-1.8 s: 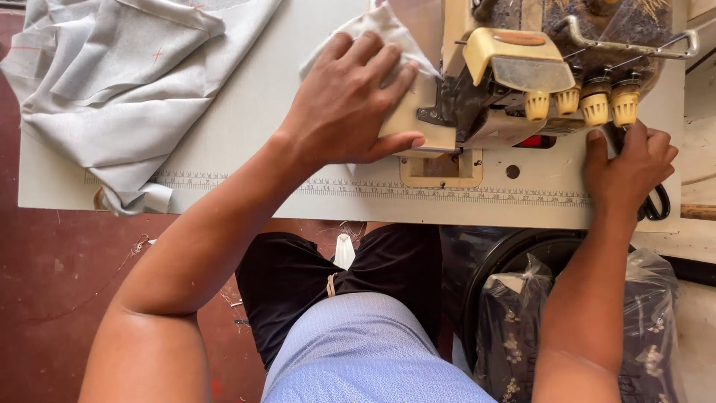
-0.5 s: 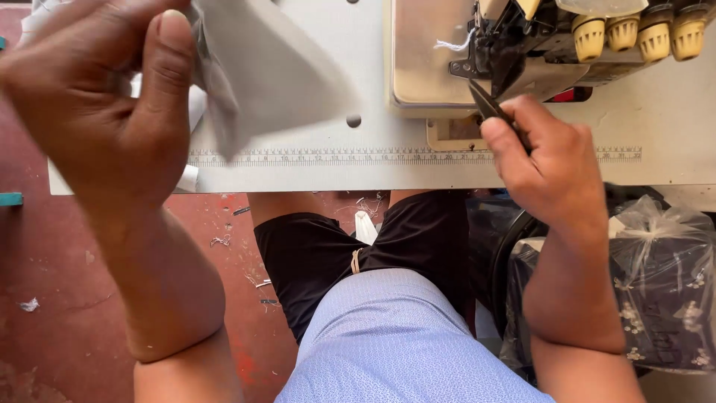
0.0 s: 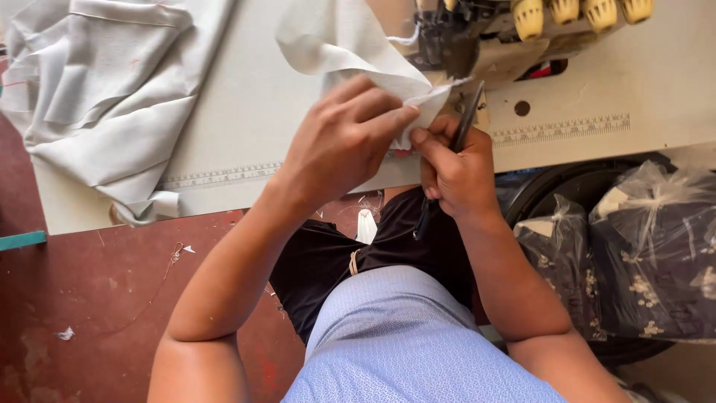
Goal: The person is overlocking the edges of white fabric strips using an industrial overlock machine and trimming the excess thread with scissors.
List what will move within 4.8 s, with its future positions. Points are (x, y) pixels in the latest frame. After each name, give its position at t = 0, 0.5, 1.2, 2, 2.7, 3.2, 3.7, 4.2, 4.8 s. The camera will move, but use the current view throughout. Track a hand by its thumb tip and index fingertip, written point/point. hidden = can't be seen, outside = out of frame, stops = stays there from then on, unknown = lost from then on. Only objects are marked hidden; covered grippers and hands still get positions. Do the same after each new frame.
black tailor's scissors: (452, 151) (456, 146) (465, 133) (473, 135) (467, 128) (488, 154) (470, 106) (444, 110) hidden
small white fabric piece: (358, 67) (385, 109) (388, 98) (391, 91) (387, 61) (379, 11) (367, 125) (335, 183) outside
left hand: (402, 118)/(411, 113) (414, 112)/(406, 119) (422, 102)/(430, 85) (420, 96)/(432, 77) (410, 132)/(431, 86) (427, 121)/(417, 33) (348, 103)/(353, 99) (316, 207)/(311, 194) outside
right hand: (413, 132)/(421, 152) (423, 134)/(436, 156) (437, 119)/(440, 139) (440, 120)/(441, 130) (442, 105)/(445, 120) (512, 119)/(463, 107) (453, 111)/(463, 95) (441, 121)/(450, 107) (449, 132)/(450, 137)

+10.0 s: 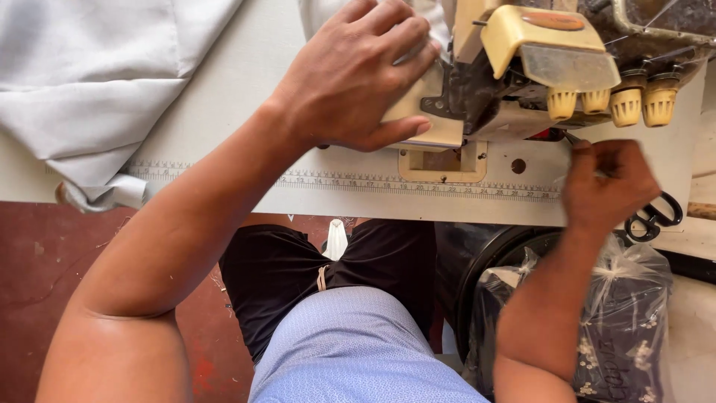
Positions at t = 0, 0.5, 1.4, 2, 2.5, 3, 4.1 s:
black tailor's scissors: (638, 201) (560, 189) (454, 184) (458, 192) (461, 190) (465, 188) (500, 211)
small white fabric piece: (369, 25) (339, 173) (370, 103) (412, 144) (405, 140) (399, 129) (385, 28)
left hand: (434, 130)/(428, 46) (350, 162)/(364, 145) (393, 166)/(423, 151) (433, 154)/(428, 161) (433, 154)/(446, 140) (430, 147)/(444, 130) (432, 152)/(436, 64)
right hand: (579, 148)/(585, 151) (550, 189)/(560, 185) (413, 175)/(409, 180) (433, 165)/(428, 187) (435, 164)/(429, 179) (440, 162)/(434, 177) (512, 186)/(492, 182)

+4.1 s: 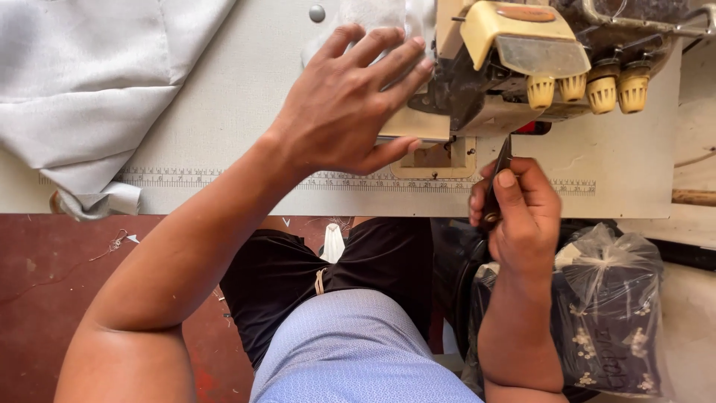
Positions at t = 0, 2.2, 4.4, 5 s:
black tailor's scissors: (493, 201) hidden (624, 152) (624, 152)
large white fabric piece: (95, 95) (123, 58) (336, 182) (362, 167)
left hand: (425, 145)/(425, 61) (115, 146)/(117, 152) (417, 86)/(430, 79) (473, 161)/(410, 114)

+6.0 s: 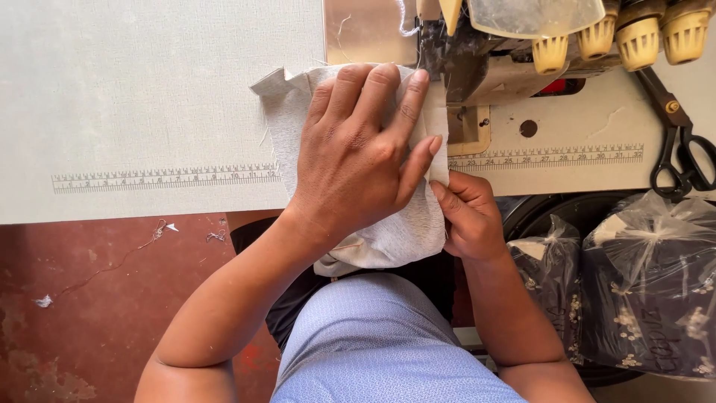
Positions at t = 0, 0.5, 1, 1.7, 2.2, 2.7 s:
large white fabric piece: (364, 168) (352, 156) (352, 133) (364, 127) (367, 112) (365, 112)
left hand: (439, 134)/(418, 70) (435, 123)/(435, 97) (434, 109)/(427, 64) (441, 90)/(417, 20) (421, 53)/outside unknown
right hand: (435, 185)/(429, 206) (425, 185)/(438, 206) (422, 170)/(434, 188) (421, 185)/(421, 189) (431, 192)/(438, 213) (432, 160)/(424, 160)

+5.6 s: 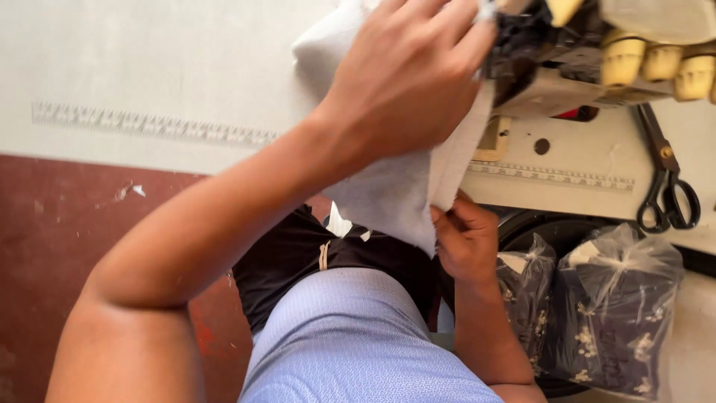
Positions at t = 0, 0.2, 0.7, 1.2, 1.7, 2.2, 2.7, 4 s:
black tailor's scissors: (667, 162) (667, 162) (667, 162) (667, 162) (667, 162) (667, 162) (667, 162) (636, 172)
large white fabric piece: (386, 146) (394, 124) (414, 100) (417, 72) (421, 22) (412, 27) (403, 17) (301, 47)
left hand: (458, 65)/(471, 34) (468, 114)/(462, 43) (478, 46)/outside outside (467, 131)/(479, 95) (447, 146)/(476, 122) (431, 165)/(474, 119) (358, 112)/(368, 110)
right hand: (430, 212)/(430, 191) (426, 223)/(422, 224) (429, 197)/(430, 198) (434, 162)/(441, 151) (438, 165)/(436, 165) (456, 148)/(448, 158) (470, 127)/(450, 135) (635, 169)/(631, 167)

